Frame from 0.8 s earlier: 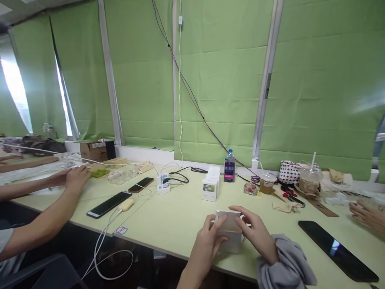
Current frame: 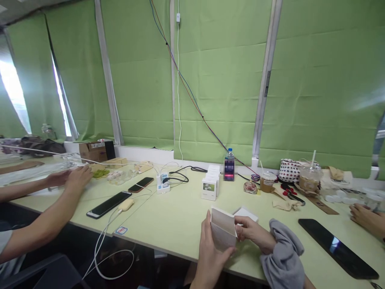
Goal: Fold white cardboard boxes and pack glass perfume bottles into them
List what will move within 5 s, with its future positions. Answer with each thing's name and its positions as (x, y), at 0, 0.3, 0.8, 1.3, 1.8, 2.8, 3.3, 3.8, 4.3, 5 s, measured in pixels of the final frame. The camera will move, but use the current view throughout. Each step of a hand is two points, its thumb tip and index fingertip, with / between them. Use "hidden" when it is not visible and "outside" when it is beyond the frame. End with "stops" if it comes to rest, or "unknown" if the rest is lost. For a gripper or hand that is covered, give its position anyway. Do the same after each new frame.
white perfume carton with red picture: (223, 230) (220, 227) (213, 223) (211, 223) (211, 223) (211, 223) (211, 223) (214, 222) (217, 222) (217, 223)
white cardboard insert: (245, 216) (239, 225) (240, 223) (261, 186) (229, 237) (243, 250) (245, 203) (222, 206) (218, 207) (218, 210)
left hand: (229, 244)/(208, 211) (225, 238)/(208, 213) (220, 230)/(194, 210) (237, 251)/(236, 233) (258, 249)/(237, 206) (224, 238)/(250, 244) (200, 216)/(193, 208) (219, 227)/(201, 206) (220, 229)/(198, 206) (220, 230)/(205, 208)
right hand: (234, 226)/(229, 232) (236, 213)/(234, 216) (247, 216)/(254, 223) (275, 194)/(275, 200) (244, 232)/(248, 242) (253, 230)/(249, 224) (259, 203)/(259, 202) (235, 202)/(234, 208) (227, 198)/(226, 204) (226, 209)/(225, 215)

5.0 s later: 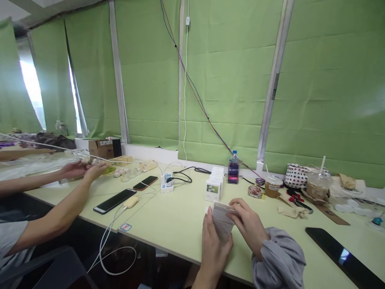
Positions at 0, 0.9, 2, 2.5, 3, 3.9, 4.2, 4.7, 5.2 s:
white perfume carton with red picture: (222, 226) (220, 226) (214, 222) stops
round glass perfume bottle: (255, 192) (255, 192) hidden (248, 226) (249, 237) (253, 238) stops
gold perfume cap: hidden hidden hidden hidden (251, 231) (279, 240) (277, 237) hidden hidden
small gold sprayer collar: hidden hidden hidden hidden hidden (282, 254) (282, 254) (267, 241) (251, 228)
left hand: (224, 233)/(209, 210) (224, 229)/(214, 210) (218, 229)/(209, 212) (218, 227)/(205, 208) (235, 248)/(243, 234) (246, 243)/(251, 229) (246, 244)/(250, 230) (254, 241)/(254, 227) (252, 240)/(255, 230)
right hand: (231, 212)/(229, 218) (227, 220)/(223, 221) unknown

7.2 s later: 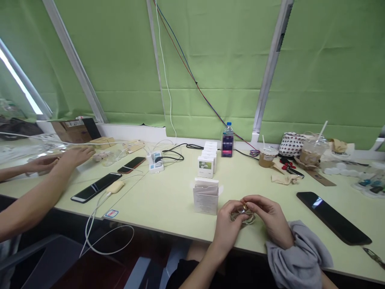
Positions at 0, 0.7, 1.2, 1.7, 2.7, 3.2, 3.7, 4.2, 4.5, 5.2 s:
round glass perfume bottle: (244, 215) (245, 215) (245, 214) (245, 214) (245, 214) (246, 215) (247, 215) (243, 215) (244, 216) (248, 202)
gold perfume cap: hidden hidden hidden hidden hidden (247, 203) (247, 205) (246, 207) (247, 210) (271, 198)
left hand: (247, 216)/(248, 207) (246, 216)/(248, 206) (246, 216)/(248, 205) (247, 216)/(248, 205) (248, 216)/(247, 204) (250, 218)/(250, 206) (251, 218)/(253, 206) (228, 219)/(229, 207) (217, 202)/(195, 187) (218, 206)/(214, 193)
right hand: (247, 204)/(244, 200) (249, 206)/(243, 205) (250, 206)/(244, 201) (250, 205)/(241, 202) (264, 200)/(262, 199) (253, 206)/(245, 199) (253, 207)/(243, 202) (247, 212)/(242, 202) (250, 214)/(240, 204) (261, 205)/(263, 189)

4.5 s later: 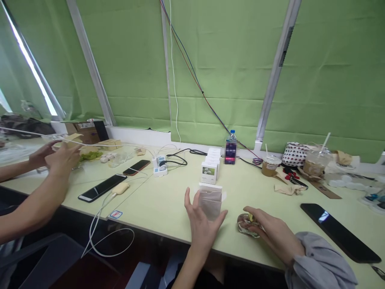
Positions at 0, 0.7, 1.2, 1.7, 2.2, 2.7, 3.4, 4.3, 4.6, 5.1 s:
white perfume carton with red picture: (210, 203) (216, 204) (219, 212) (234, 217) (234, 217) (234, 216) (234, 214) (233, 210) stops
round glass perfume bottle: (247, 224) (253, 209) (245, 209) (237, 203) (238, 207) (232, 212) (233, 213) (233, 202) (233, 202) hidden
gold perfume cap: (251, 218) (275, 206) (269, 201) (260, 201) (251, 199) (241, 210) (237, 213) (233, 201) (233, 201) hidden
left hand: (221, 208)/(200, 191) (222, 212)/(218, 199) (215, 217)/(225, 219) (230, 220)/(238, 214) (224, 220)/(234, 216) (221, 222)/(230, 225) (228, 219)/(232, 223) (221, 211)/(229, 208) (223, 211)/(231, 205) (224, 211)/(224, 200)
right hand: (253, 222)/(244, 211) (265, 213)/(267, 196) (258, 210)/(262, 192) (250, 207)/(252, 197) (248, 205)/(244, 195) (241, 214)/(234, 208) (235, 225)/(231, 213) (246, 204)/(244, 197) (244, 203)/(242, 198) (244, 195)/(239, 196)

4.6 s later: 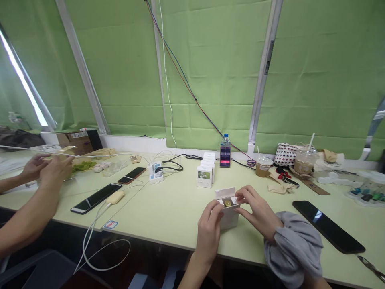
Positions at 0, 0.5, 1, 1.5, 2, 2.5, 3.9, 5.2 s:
left hand: (218, 214)/(226, 208) (219, 214)/(219, 203) (218, 214)/(226, 194) (218, 212)/(222, 203) (218, 212)/(222, 205) (217, 212)/(212, 202) (216, 211)/(213, 199) (215, 200)/(218, 205)
right hand: (238, 205)/(236, 200) (237, 197)/(233, 198) (232, 208)/(232, 207) (237, 197)/(234, 199) (242, 193)/(239, 192) (236, 198)/(230, 194) (232, 201)/(224, 200) (232, 201)/(224, 199)

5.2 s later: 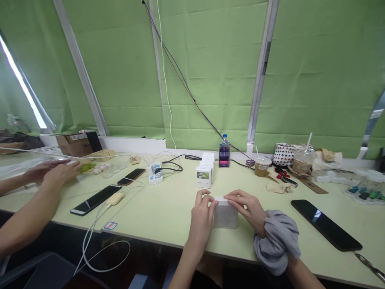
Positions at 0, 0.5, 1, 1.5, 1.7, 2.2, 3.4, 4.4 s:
white perfume carton with red picture: (226, 213) (226, 213) (226, 212) (225, 212) (225, 208) (230, 215) (230, 217) (202, 184)
left hand: (214, 200)/(217, 205) (217, 201)/(216, 209) (213, 202)/(211, 205) (222, 210)/(216, 196) (229, 216)/(218, 201) (220, 210)/(221, 197) (221, 218)/(228, 200) (196, 189)/(199, 175)
right hand: (230, 200)/(222, 199) (231, 203)/(222, 201) (232, 203)/(223, 201) (234, 203)/(223, 197) (235, 198)/(228, 189) (233, 202)/(229, 202) (236, 213)/(225, 203) (240, 225)/(234, 206)

